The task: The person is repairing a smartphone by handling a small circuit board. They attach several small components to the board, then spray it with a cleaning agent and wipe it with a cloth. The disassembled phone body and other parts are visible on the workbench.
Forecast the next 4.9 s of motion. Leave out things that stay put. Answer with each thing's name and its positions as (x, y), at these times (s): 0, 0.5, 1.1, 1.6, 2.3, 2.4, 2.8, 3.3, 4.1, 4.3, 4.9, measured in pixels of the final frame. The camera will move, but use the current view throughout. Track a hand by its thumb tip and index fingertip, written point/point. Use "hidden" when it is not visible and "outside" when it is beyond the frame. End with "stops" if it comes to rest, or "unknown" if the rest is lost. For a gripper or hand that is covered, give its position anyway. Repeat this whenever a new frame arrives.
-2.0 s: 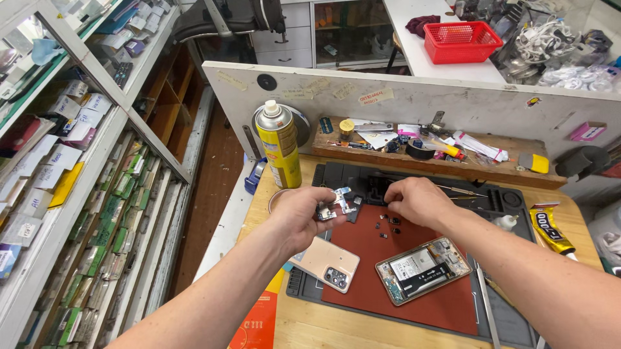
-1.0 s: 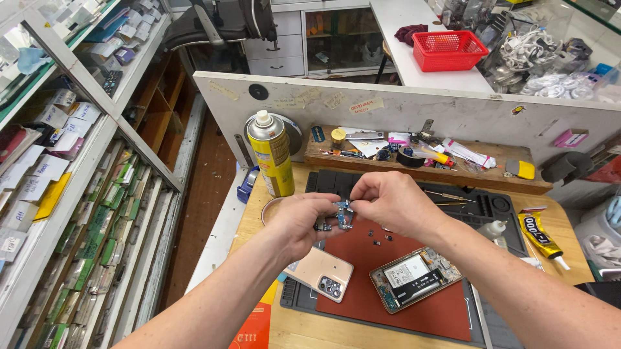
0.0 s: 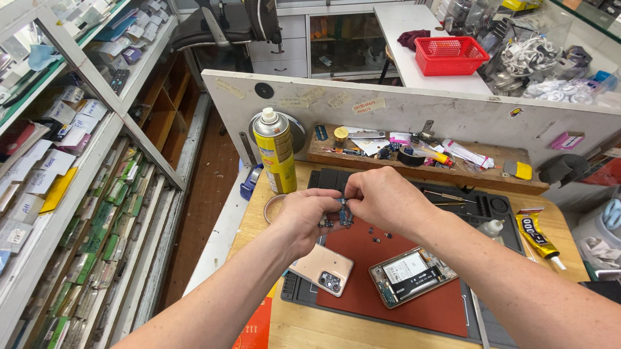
small blue circuit board: (340, 215) (337, 226) (344, 227) (343, 217) (327, 209) (327, 207) (328, 205) (320, 205) (329, 197) stops
tiny black camera module: (371, 231) (371, 231) (371, 231) (371, 231) (371, 231) (371, 231) (371, 231) (371, 231) (346, 196) (337, 191) hidden
left hand: (340, 203)/(341, 194) (339, 209)/(339, 204) (343, 210)/(340, 201) (342, 204)/(335, 194) (322, 201)/(323, 193) (323, 200)/(325, 190) (324, 200)/(326, 190) (318, 198)/(319, 187) (325, 194)/(324, 182) (329, 192)/(327, 178) (330, 192)/(328, 180)
right hand: (354, 203)/(352, 200) (352, 213)/(349, 211) (356, 216)/(354, 207) (361, 204)/(357, 197) (381, 229)/(372, 228) (380, 230)/(371, 226) (381, 219)/(382, 218) (373, 230)/(375, 225) (352, 186)/(354, 184) (343, 186)/(345, 183) (342, 192)/(341, 191)

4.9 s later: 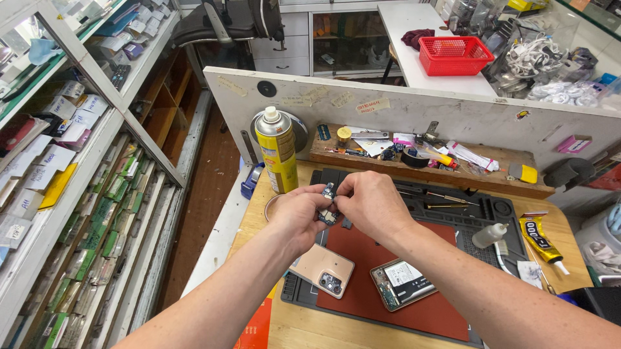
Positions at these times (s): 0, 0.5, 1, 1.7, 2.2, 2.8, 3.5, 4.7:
left hand: (329, 199)/(327, 186) (330, 193)/(324, 185) (331, 193)/(324, 183) (325, 193)/(325, 182) (332, 190)/(325, 180) (330, 187)/(320, 177) (330, 186)/(324, 176) (334, 185)/(325, 178)

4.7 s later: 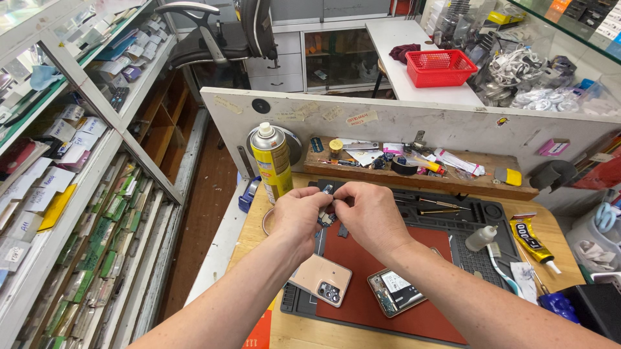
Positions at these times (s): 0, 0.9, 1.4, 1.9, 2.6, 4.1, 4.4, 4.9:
small blue circuit board: (326, 207) (326, 211) (330, 213) (330, 206) (330, 211) (322, 217) (328, 215) (327, 221)
tiny black module with flex connector: hidden (377, 255) (377, 255) (376, 243) hidden (375, 252) (371, 248) (367, 243)
left hand: (328, 196)/(319, 190) (327, 199)/(316, 189) (328, 202)/(319, 194) (323, 198)/(319, 193) (331, 213)/(325, 197) (317, 217)/(310, 205) (322, 214)/(321, 202) (325, 218)/(321, 205)
right hand: (338, 202)/(334, 200) (340, 202)/(334, 196) (378, 212)/(374, 211) (383, 247)/(376, 241) (382, 250)/(377, 246) (398, 226)/(395, 220) (377, 251)/(373, 247) (373, 242)/(368, 243)

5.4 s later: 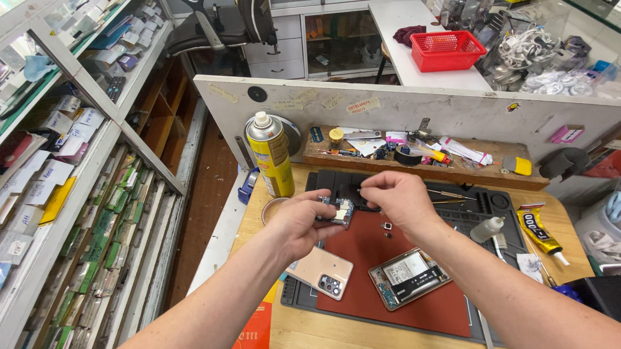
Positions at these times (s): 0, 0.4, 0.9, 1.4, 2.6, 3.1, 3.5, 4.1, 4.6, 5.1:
tiny black module with flex connector: (360, 190) (340, 192) (341, 197) hidden hidden hidden hidden hidden hidden hidden
left hand: (331, 209)/(330, 192) (329, 188)/(339, 190) (333, 193)/(343, 192) (335, 191)/(339, 189) (340, 193)/(337, 186) (339, 192)/(337, 184) (340, 195)/(337, 186) stops
right hand: (363, 192)/(361, 190) (347, 193)/(344, 189) (348, 200)/(345, 193) (347, 199)/(343, 191) (350, 199)/(347, 192) (349, 198)/(348, 190) (350, 201)/(346, 194) (351, 197)/(347, 190) (353, 200)/(351, 195) (353, 199)/(352, 196)

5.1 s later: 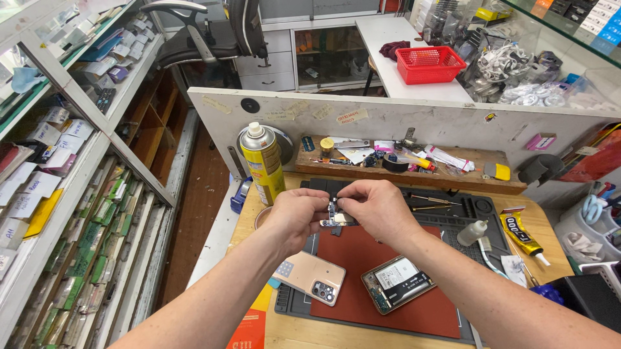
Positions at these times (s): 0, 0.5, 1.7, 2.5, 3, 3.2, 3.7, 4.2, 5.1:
small blue circuit board: (336, 216) (335, 218) (339, 202) (323, 202) (327, 202) (328, 202) (332, 200) (333, 201) (333, 207)
left hand: (325, 200)/(326, 196) (328, 201)/(327, 198) (330, 196)/(332, 202) (318, 205)/(320, 209) (321, 205)/(327, 205) (323, 207)/(330, 203) (324, 207)/(329, 195) (326, 205)/(333, 197) (323, 207)/(333, 203)
right hand: (342, 204)/(340, 201) (342, 208)/(340, 202) (347, 196)/(345, 198) (380, 242)/(380, 235) stops

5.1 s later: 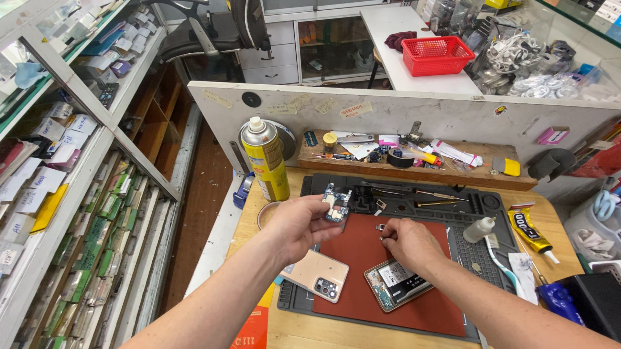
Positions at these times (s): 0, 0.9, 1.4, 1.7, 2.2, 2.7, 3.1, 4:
small blue circuit board: (336, 204) (336, 206) (337, 203) (338, 204) (337, 206) (333, 207) (337, 208) (340, 190)
left hand: (325, 204)/(335, 199) (325, 207)/(334, 199) (326, 205)/(335, 197) (326, 206)/(335, 197) (328, 206)/(336, 200) (326, 202)/(333, 203) (329, 205)/(335, 203) (327, 184)/(330, 184)

